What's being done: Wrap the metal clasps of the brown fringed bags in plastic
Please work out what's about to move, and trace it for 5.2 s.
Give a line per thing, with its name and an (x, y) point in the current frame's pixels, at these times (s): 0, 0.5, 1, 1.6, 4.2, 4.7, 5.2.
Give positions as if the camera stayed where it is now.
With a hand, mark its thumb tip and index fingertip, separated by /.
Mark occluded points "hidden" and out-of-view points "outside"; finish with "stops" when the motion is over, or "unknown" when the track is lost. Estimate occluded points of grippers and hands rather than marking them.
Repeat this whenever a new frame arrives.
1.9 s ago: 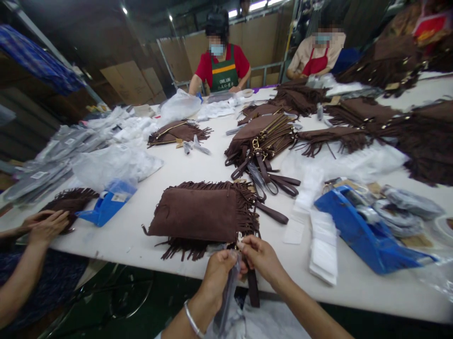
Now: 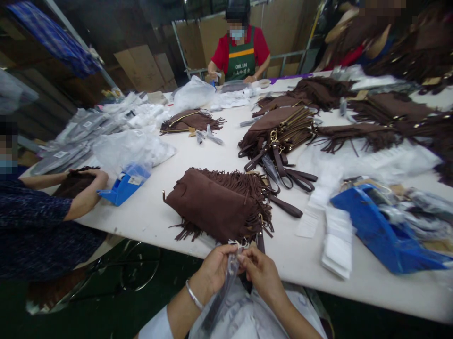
piece of clear tape: hidden hidden hidden hidden (445, 255) outside (433, 308)
left hand: (237, 248)/(243, 249) (225, 259)/(232, 262) (235, 253)/(240, 255) (238, 256)/(234, 257) unknown
right hand: (240, 256)/(241, 263) (239, 249)/(241, 256) (242, 244)/(243, 251) (241, 255)/(243, 262) (446, 252)/(451, 262) outside (428, 301)/(432, 308)

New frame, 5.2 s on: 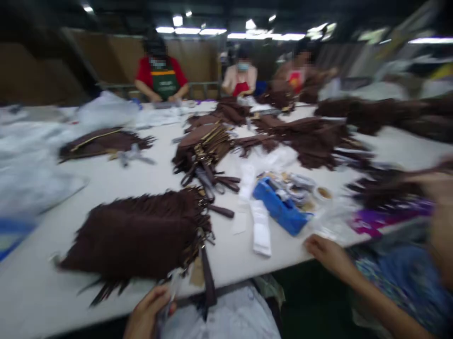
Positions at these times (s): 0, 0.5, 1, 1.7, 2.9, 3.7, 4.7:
brown fringed bag: hidden (132, 240) (129, 239) (132, 239) (133, 242) (136, 243) (135, 249)
long clear plastic sleeve: hidden outside (161, 320) (163, 318) (167, 306) (162, 327) (161, 327)
piece of clear tape: (306, 244) (163, 294) (164, 291) (166, 291) hidden hidden hidden
right hand: (303, 240)/(306, 244) (168, 294)/(166, 296) (173, 288)/(164, 293) (174, 293)/(172, 283) (164, 287)/(171, 290) (164, 289)/(168, 294) (154, 298)/(161, 305)

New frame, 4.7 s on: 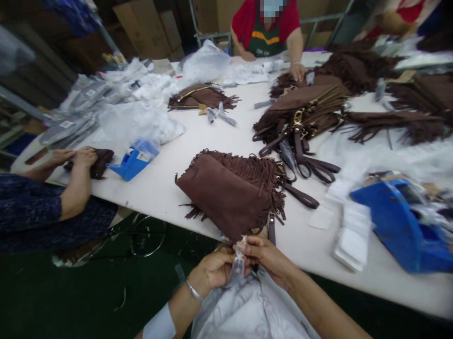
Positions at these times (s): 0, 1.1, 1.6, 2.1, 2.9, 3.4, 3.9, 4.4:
brown fringed bag: (223, 198) (223, 198) (216, 208) (199, 223) (150, 202) (121, 192) (150, 165) (167, 160)
long clear plastic sleeve: (238, 266) (239, 246) (237, 255) (219, 251) (189, 244) (167, 230) (147, 218) (129, 206)
stack of brown fringed bags: (251, 174) (251, 174) (251, 174) (251, 174) (251, 174) (251, 174) (251, 174) (229, 180)
left hand: (243, 259)/(243, 252) (234, 245)/(231, 241) (223, 232)/(230, 238) (208, 245)/(216, 238) (127, 195)/(138, 181) (90, 189)/(99, 176) (137, 147)/(139, 148) (178, 169)/(174, 159)
right hand: (240, 244)/(238, 250) (242, 238)/(245, 247) (241, 251)/(246, 262) (230, 205)/(228, 200) (152, 189)/(158, 174) (172, 199)/(176, 175) (214, 194)/(215, 186) (263, 186)/(268, 180)

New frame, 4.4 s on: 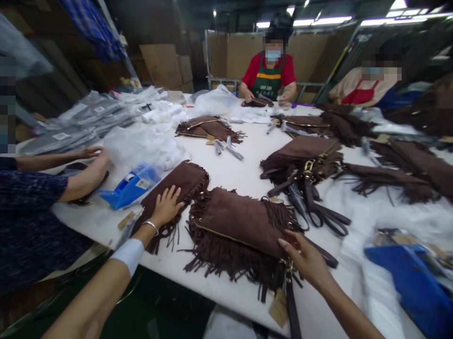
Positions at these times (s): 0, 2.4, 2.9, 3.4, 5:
stack of brown fringed bags: (242, 226) (268, 265) (272, 274) (263, 274) (260, 251)
right hand: (285, 243)/(287, 233) (275, 247)/(266, 233) (266, 270)/(260, 237) (232, 215)/(224, 184) (276, 262)/(257, 251)

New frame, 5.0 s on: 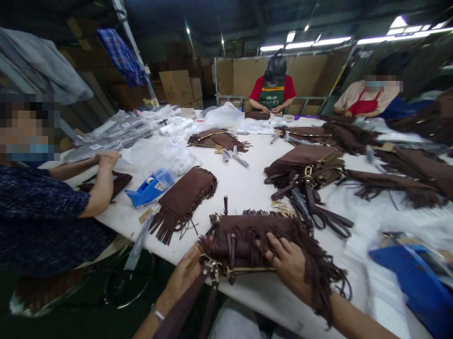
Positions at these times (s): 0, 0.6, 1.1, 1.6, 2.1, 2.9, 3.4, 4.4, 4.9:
stack of brown fringed bags: (262, 242) (268, 252) (265, 246) (260, 250) (263, 262) (284, 290) (268, 262) (259, 237) (270, 239)
right hand: (276, 252)/(259, 241) (281, 277)/(263, 265) (279, 273)/(265, 264) (293, 304)/(280, 282) (272, 240)/(269, 234) (350, 285)/(319, 266) (294, 298)/(283, 270) (299, 266)/(286, 244) (397, 333)/(401, 309)

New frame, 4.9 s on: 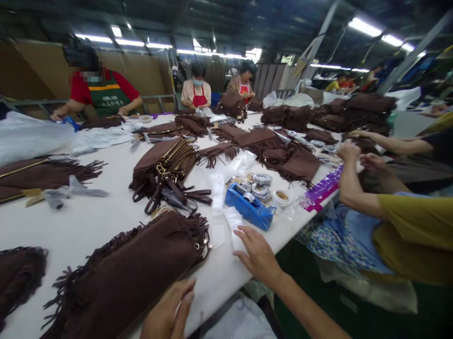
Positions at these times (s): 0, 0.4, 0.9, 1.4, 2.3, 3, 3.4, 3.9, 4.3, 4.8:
small clear plastic pouch: hidden hidden (244, 240) (243, 241) (242, 239) (212, 301) outside outside outside outside
left hand: (201, 289)/(206, 277) (240, 246)/(243, 235) (244, 246)/(245, 234) (241, 241)/(242, 243) (240, 243)/(242, 230) (215, 311)/(208, 310) outside outside outside outside
right hand: (236, 252)/(232, 235) (251, 240)/(249, 241) (252, 232)/(254, 240) (251, 238)/(246, 238) (248, 244)/(247, 250) (213, 278)/(217, 280) outside outside outside outside

